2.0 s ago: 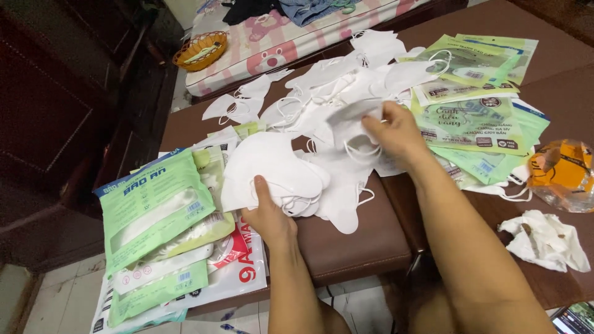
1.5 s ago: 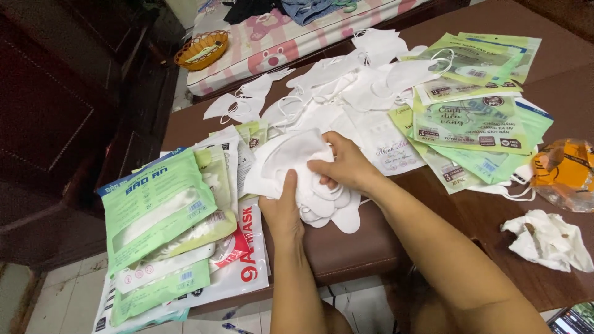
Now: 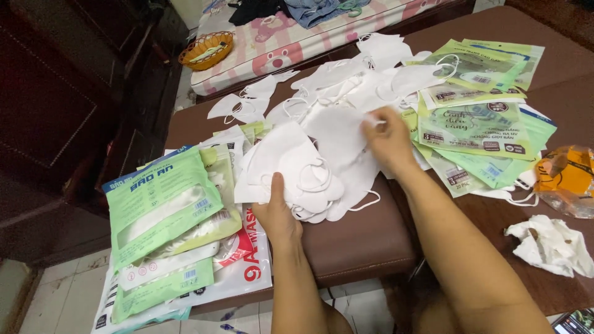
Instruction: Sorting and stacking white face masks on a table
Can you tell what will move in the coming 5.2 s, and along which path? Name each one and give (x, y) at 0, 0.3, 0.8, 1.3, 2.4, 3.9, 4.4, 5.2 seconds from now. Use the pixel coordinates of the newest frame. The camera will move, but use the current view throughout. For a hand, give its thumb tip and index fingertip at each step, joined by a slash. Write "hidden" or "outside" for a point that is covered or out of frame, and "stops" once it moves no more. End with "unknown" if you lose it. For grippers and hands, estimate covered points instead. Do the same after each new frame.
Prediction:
stack of white face masks: (288, 174) (286, 176) (299, 180) (297, 180) (309, 182) (298, 177) (297, 176) (306, 186)
white face mask: (334, 135) (348, 130) (304, 178) (301, 178) (313, 182) hidden hidden hidden
white face mask: (353, 188) (353, 188) (353, 188) (353, 177) (337, 152) (283, 179) (291, 175) hidden
white face mask: hidden hidden hidden hidden hidden (352, 149) (352, 139) (322, 149)
left hand: (278, 170)/(264, 171) (283, 167)/(266, 169) (293, 169)/(281, 165) (286, 169)/(275, 165) (298, 167)/(293, 167) (281, 172)/(277, 166) (281, 170)/(276, 165) (287, 168)/(282, 165)
right hand: (366, 125)/(370, 117) (374, 108)/(371, 105) (347, 145)/(349, 133) (367, 164)/(368, 150) (345, 124)/(343, 122) (366, 150)/(367, 138) (375, 133)/(375, 135) (343, 146)/(339, 148)

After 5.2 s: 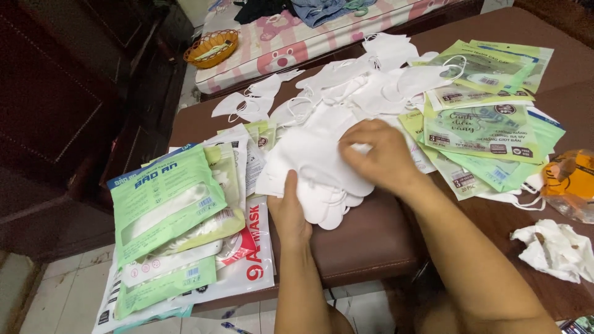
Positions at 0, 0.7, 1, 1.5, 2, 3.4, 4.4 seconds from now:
stack of white face masks: (308, 186) (296, 178) (299, 179) (294, 177) (297, 181) (305, 178) (299, 178)
white face mask: (325, 148) (296, 170) (298, 171) hidden hidden hidden hidden
white face mask: hidden (343, 151) (344, 154) (352, 133) (325, 131) (301, 159) hidden
white face mask: hidden hidden hidden hidden hidden (373, 170) (375, 146)
left hand: (290, 167)/(284, 164) (289, 170)/(274, 168) (291, 170)/(276, 167) (286, 168)/(274, 166) (283, 163)/(278, 165) (310, 172)/(296, 158) (283, 172)/(273, 164)
right hand: (345, 146)/(342, 148) (356, 165)/(358, 140) (360, 170)/(357, 157) (370, 135)/(365, 117) (339, 143)/(331, 118) (317, 175)/(305, 162) (390, 128)/(390, 123)

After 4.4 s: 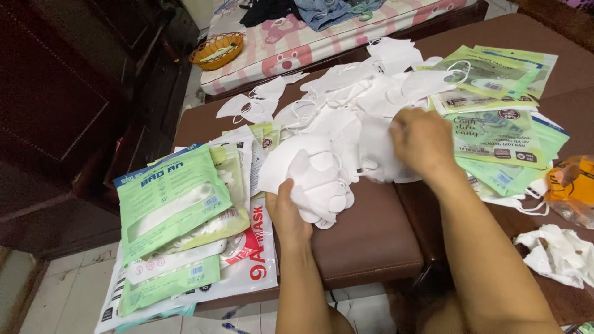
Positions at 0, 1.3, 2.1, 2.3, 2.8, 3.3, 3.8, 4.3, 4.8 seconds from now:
stack of white face masks: (304, 179) (302, 178) (299, 175) (299, 175) (300, 174) (302, 176) (322, 187) (329, 190) (330, 166)
white face mask: (381, 148) (295, 171) hidden hidden hidden hidden hidden hidden hidden
white face mask: hidden hidden (361, 151) (355, 151) (352, 162) (377, 129) (318, 168) hidden hidden
left hand: (289, 173)/(279, 165) (272, 175)/(272, 164) (269, 173)/(266, 168) (270, 172)/(266, 173) (273, 173)/(268, 181) (284, 170)/(268, 169) (313, 169)/(283, 158) (305, 179)/(278, 171) (298, 179)/(281, 156)
right hand: (395, 132)/(395, 126) (330, 178)/(326, 164) (383, 142)/(383, 134) (395, 141)/(400, 128) (361, 185)/(358, 162) (379, 117)/(385, 103) (325, 157)/(333, 138) (352, 183)/(343, 129) (358, 175)/(353, 170)

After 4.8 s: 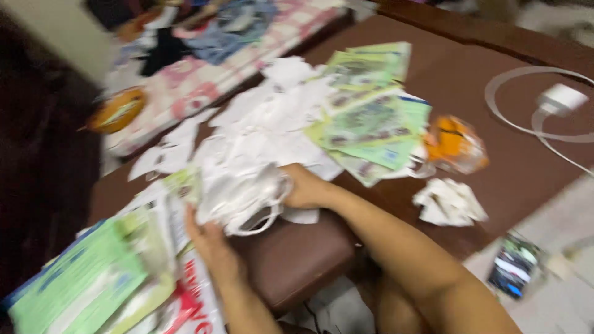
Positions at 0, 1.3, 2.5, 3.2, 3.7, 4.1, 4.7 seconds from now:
left hand: (211, 222)/(192, 204) (264, 223)/(224, 195) (224, 208)/(240, 195) (228, 207)/(240, 195) (222, 208)/(237, 195) stops
right hand: (274, 195)/(268, 192) (266, 228)/(259, 167) (274, 187)/(273, 152) (268, 192)/(266, 164) (269, 206)/(268, 187) (268, 205)/(266, 173) (268, 197)/(268, 167)

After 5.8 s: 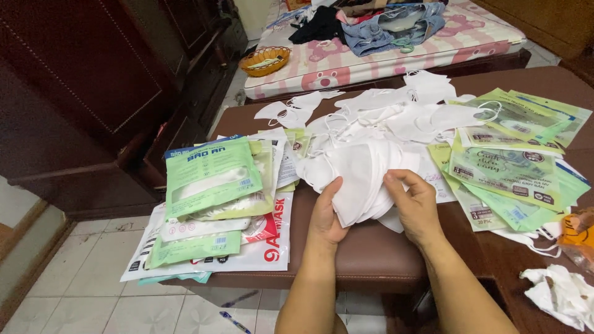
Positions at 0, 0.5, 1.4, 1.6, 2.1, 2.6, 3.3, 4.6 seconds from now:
stack of white face masks: (355, 178) (356, 179) (354, 179) (354, 179) (353, 179) (366, 176) (390, 168) (348, 182)
left hand: (340, 174)/(351, 168) (342, 174)/(352, 166) (340, 175)/(350, 167) (341, 175)/(352, 166) (344, 174)/(353, 166) (345, 174)/(355, 168) (351, 186)/(349, 178) (356, 207)/(336, 168)
right hand: (392, 177)/(387, 173) (382, 182)/(396, 155) (384, 180)/(382, 168) (379, 184)/(383, 168) (379, 181)/(381, 168) (387, 180)/(431, 149) (426, 168)/(484, 146) (364, 211)/(367, 189)

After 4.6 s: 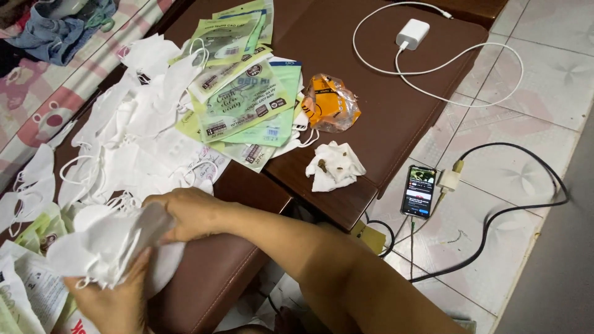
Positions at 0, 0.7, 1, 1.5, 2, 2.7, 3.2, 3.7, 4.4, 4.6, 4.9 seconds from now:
stack of white face masks: (110, 241) (105, 248) (118, 245) (122, 251) (102, 257) (129, 236) (125, 228) (111, 239) (109, 237) stops
white face mask: (165, 264) (165, 264) (165, 264) (165, 264) (165, 264) (165, 264) (165, 264) (165, 264) (165, 264) (146, 261) (103, 256)
left hand: (148, 251)/(73, 247) (138, 245)/(54, 254) (153, 252)/(90, 240) (159, 263)/(70, 247) (120, 252)/(75, 253) (100, 251)/(101, 237) (99, 247)/(91, 246) (99, 249)/(96, 243) (85, 257)/(98, 234) (78, 261)/(93, 237) (85, 258)/(101, 234)
right hand: (157, 247)/(146, 220) (151, 250)/(127, 222) (163, 265)/(136, 225) (163, 254)/(119, 217) (151, 216)/(137, 163) (158, 174)/(160, 189) (151, 188)/(151, 171) (144, 195)/(143, 192) (155, 221)/(159, 198) (152, 223)/(156, 210) (142, 247)/(155, 228)

